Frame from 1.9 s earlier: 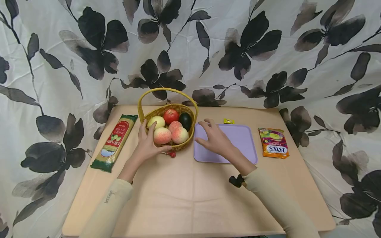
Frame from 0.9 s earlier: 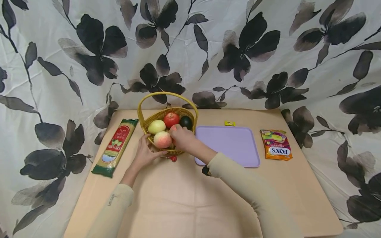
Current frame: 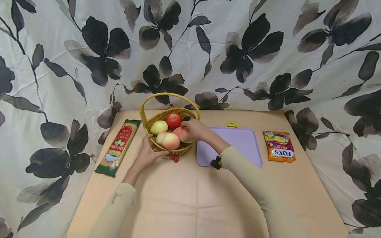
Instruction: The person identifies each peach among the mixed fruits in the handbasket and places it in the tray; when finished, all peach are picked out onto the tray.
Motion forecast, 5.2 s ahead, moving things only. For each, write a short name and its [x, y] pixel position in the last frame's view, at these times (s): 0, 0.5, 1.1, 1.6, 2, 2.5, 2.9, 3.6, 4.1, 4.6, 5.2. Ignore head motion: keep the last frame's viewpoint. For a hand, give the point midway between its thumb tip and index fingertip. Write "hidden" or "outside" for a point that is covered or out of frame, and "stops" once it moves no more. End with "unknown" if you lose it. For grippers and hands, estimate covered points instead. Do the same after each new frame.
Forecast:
pink and cream peach: [182, 134] [191, 141] [205, 150] [204, 157] stops
right hand: [180, 134] [189, 139] [202, 150] [202, 157] [199, 158] [199, 159] [192, 146] [173, 143] [172, 144] [168, 143] [168, 144]

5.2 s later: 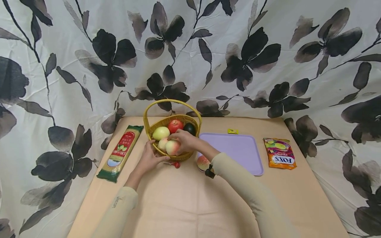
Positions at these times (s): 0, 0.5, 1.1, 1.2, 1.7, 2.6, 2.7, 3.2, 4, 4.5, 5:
pink and cream peach: [173, 147] [175, 146] [208, 149] [218, 151] [226, 163] [221, 165] [222, 165] [222, 165] [221, 165] [220, 165] [217, 165]
right hand: [170, 148] [173, 146] [207, 149] [216, 151] [227, 163] [222, 165] [222, 164] [221, 165] [220, 163] [219, 164] [209, 153]

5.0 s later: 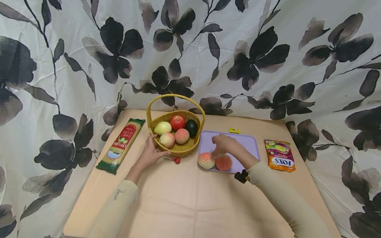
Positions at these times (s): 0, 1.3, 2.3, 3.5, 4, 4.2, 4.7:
pink and cream peach: [182, 136] [181, 137] [183, 136] [220, 137] [242, 151] [243, 156] [240, 163]
right hand: [211, 151] [178, 136] [180, 136] [218, 139] [239, 152] [240, 158] [237, 165]

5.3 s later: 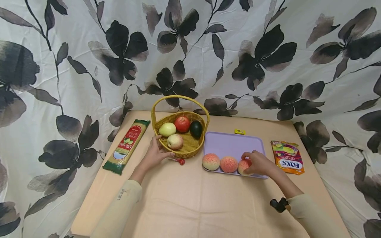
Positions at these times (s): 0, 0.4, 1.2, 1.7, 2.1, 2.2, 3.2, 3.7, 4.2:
right hand: [242, 168] [243, 169] [233, 155] [199, 136] [177, 131] [175, 131] [170, 140] stops

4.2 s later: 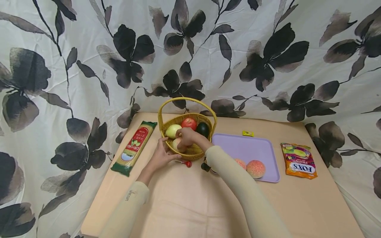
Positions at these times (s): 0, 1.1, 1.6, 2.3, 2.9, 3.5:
pink and cream peach: [179, 145] [205, 143] [242, 146] [276, 161] [275, 173] [275, 173]
right hand: [176, 144] [202, 142] [240, 145] [272, 162] [272, 172] [271, 173]

